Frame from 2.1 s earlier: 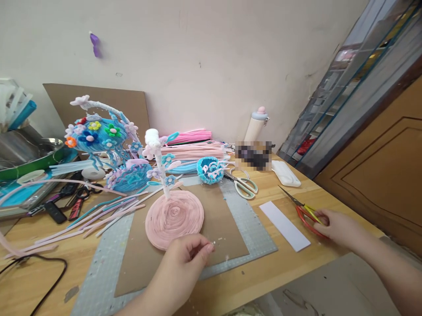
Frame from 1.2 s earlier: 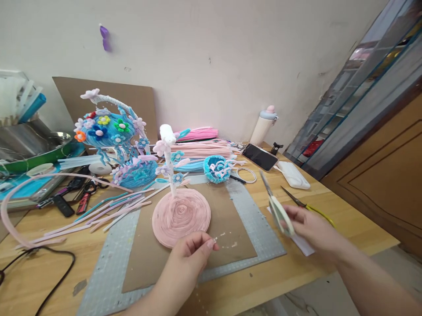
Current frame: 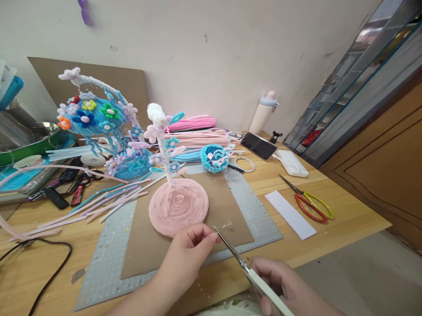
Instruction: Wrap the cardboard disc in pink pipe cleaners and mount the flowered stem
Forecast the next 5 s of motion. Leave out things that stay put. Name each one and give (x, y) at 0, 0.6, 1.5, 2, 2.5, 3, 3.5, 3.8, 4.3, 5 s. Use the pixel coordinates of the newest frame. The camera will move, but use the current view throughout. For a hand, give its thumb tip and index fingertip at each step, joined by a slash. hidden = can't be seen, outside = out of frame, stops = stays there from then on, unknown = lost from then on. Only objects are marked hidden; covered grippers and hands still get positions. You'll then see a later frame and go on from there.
pale green handled scissors: (253, 276) (253, 274) (262, 197) (270, 205) stops
long pearl bead string: (220, 230) (218, 230) (213, 232) (210, 247) (197, 233) (207, 224) (219, 213) (216, 224) (207, 222) (210, 230)
left hand: (220, 232)/(216, 245) (223, 234)/(217, 248) (218, 225)/(215, 237) (203, 214)/(202, 216) (195, 210)/(187, 209) (184, 206)/(181, 203) (211, 233)/(202, 235) (230, 259)/(232, 262) (208, 223)/(211, 229) (211, 225)/(211, 229)
right hand: (255, 313)/(266, 295) (249, 286)/(258, 291) (252, 196)/(250, 191) (263, 174)/(261, 177) (199, 244)/(193, 249) (217, 227)/(216, 237) (232, 210)/(230, 218) (221, 218)/(220, 228) (205, 225)/(209, 236) (207, 231)/(214, 243)

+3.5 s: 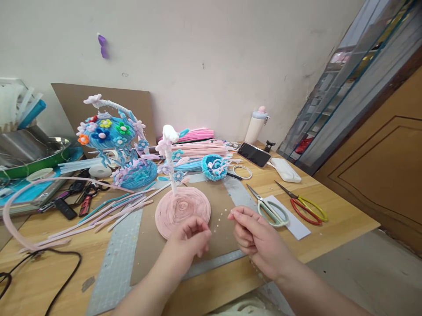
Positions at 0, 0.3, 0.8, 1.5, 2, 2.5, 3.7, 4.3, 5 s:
pale green handled scissors: (267, 207) (267, 207) (267, 207) (267, 207) (262, 204) (273, 208) hidden (245, 267) (252, 259)
long pearl bead string: (222, 215) (220, 224) (212, 223) (214, 231) (224, 238) (232, 241) (216, 231) (214, 236) (217, 231)
left hand: (216, 233)/(208, 236) (234, 254)/(236, 258) (213, 223)/(216, 231) (216, 226)/(215, 231) (218, 232)/(212, 242) (209, 223)/(201, 233) (201, 220)/(204, 224) (212, 222)/(205, 231) (214, 218)/(213, 229)
right hand: (233, 211)/(232, 220) (224, 219)/(224, 229) (210, 225)/(214, 237) (212, 231)/(218, 243) (255, 202)/(254, 202) (272, 211)/(279, 210) unknown

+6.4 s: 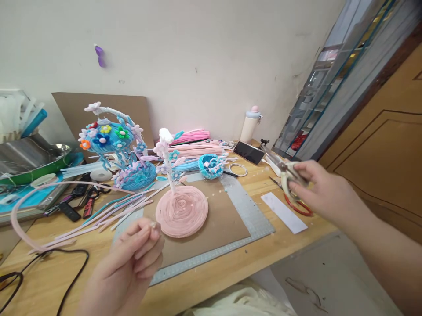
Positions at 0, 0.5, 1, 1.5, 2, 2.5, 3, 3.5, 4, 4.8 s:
pale green handled scissors: (288, 174) (257, 189) (223, 239) (195, 270) (194, 272) (195, 268) (220, 258) (254, 267) (241, 276) (235, 271)
long pearl bead string: (221, 193) (216, 201) (212, 201) (206, 213) (207, 216) (212, 216) (219, 213) (222, 216) stops
left hand: (155, 229)/(153, 240) (176, 234)/(172, 251) (163, 247)/(165, 261) (156, 257)/(159, 273) (159, 256)/(162, 272) (163, 252)/(165, 269) (152, 229)/(153, 225) (192, 237)/(197, 238) (197, 247)/(197, 254) (199, 254)/(202, 260)
right hand: (288, 185)/(289, 172) (260, 191)/(260, 192) (224, 241)/(226, 253) (194, 291)/(203, 279) (192, 290)/(201, 280) (184, 281)/(202, 278) (214, 268)/(226, 267) (249, 269)/(258, 281) (236, 291)/(249, 288) (227, 283)/(245, 285)

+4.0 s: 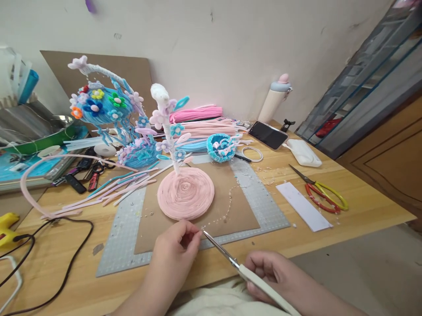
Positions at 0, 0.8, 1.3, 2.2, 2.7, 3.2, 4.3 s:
pale green handled scissors: (245, 272) (238, 265) (237, 266) (287, 249) (295, 245) (257, 260) (247, 260)
long pearl bead string: (228, 207) (229, 205) (231, 206) (239, 199) (239, 195) (238, 202) (239, 203)
left hand: (198, 233)/(198, 240) (200, 241)/(202, 247) (197, 239)/(197, 241) (146, 195)/(147, 193) (234, 211)/(238, 214) (215, 223)/(207, 218) (209, 229)/(202, 225)
right hand: (238, 290)/(253, 285) (229, 279)/(248, 280) (228, 281)/(248, 280) (281, 259)/(296, 261) (291, 255)/(297, 260) (260, 290)/(265, 274) (243, 279)/(256, 274)

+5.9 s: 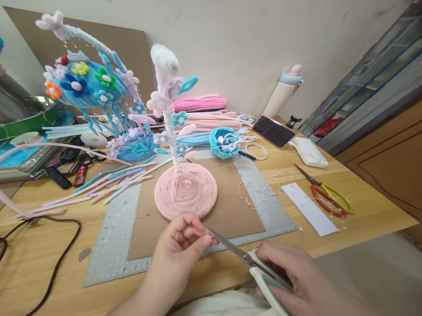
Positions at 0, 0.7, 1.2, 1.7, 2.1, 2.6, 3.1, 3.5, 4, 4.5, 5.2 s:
pale green handled scissors: (258, 268) (248, 229) (268, 259) stops
short pearl bead strand: (143, 215) (143, 215) (143, 218) (137, 269) (174, 265) (177, 263) (178, 257) (177, 249) (180, 255) (181, 270) (193, 254)
short pearl bead strand: (206, 250) (189, 290) (92, 274) outside (162, 304) (167, 299) (177, 289) (175, 260) (178, 270) (179, 281) (190, 272)
left hand: (217, 235)/(202, 232) (190, 250)/(188, 238) (94, 259)/(99, 242) (131, 264)/(132, 264) (177, 263)/(174, 264) (186, 269)/(178, 265) (183, 256)/(175, 258) (175, 250)/(171, 252) (185, 263)/(178, 266) (188, 263)/(182, 268) (187, 281)/(196, 297)
right hand: (255, 284)/(267, 287) (249, 229)/(245, 224) (143, 219)/(143, 220) (137, 270)/(133, 273) (186, 261)/(178, 272) (169, 282)/(178, 260) (172, 270)/(176, 249) (174, 267)/(180, 253) (175, 267)/(181, 249) (172, 271)/(178, 260) (195, 236)/(198, 231)

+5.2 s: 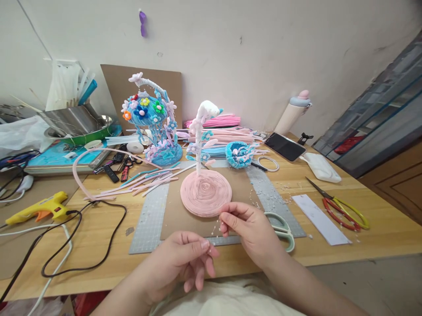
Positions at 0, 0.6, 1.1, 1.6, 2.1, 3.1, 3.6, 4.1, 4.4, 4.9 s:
long pearl bead string: (263, 199) (263, 199) (263, 199) (263, 199) (263, 199) (263, 199) (263, 199) (255, 200) (256, 194) (271, 189)
short pearl bead strand: (215, 232) (215, 232) (216, 228) (209, 227) (211, 229) (237, 226) (247, 232) hidden hidden hidden
short pearl bead strand: (215, 239) (216, 238) (219, 235) (209, 233) (213, 233) (239, 229) (249, 235) hidden hidden hidden
left hand: (214, 242)/(218, 259) (215, 249)/(217, 257) (207, 236)/(213, 252) (203, 232)/(199, 237) (205, 239)/(201, 228) (175, 194)/(172, 201) (247, 235)/(247, 239) (248, 209)/(247, 215) (253, 187)/(249, 190) (271, 190)/(270, 202)
right hand: (219, 213)/(219, 215) (221, 215)/(220, 216) (225, 214)/(224, 216) (218, 216)/(217, 218) (218, 215)/(217, 216) (241, 213)/(241, 219) (249, 232)/(251, 236) (261, 204)/(264, 208) (270, 188)/(268, 193) (288, 174)/(285, 181)

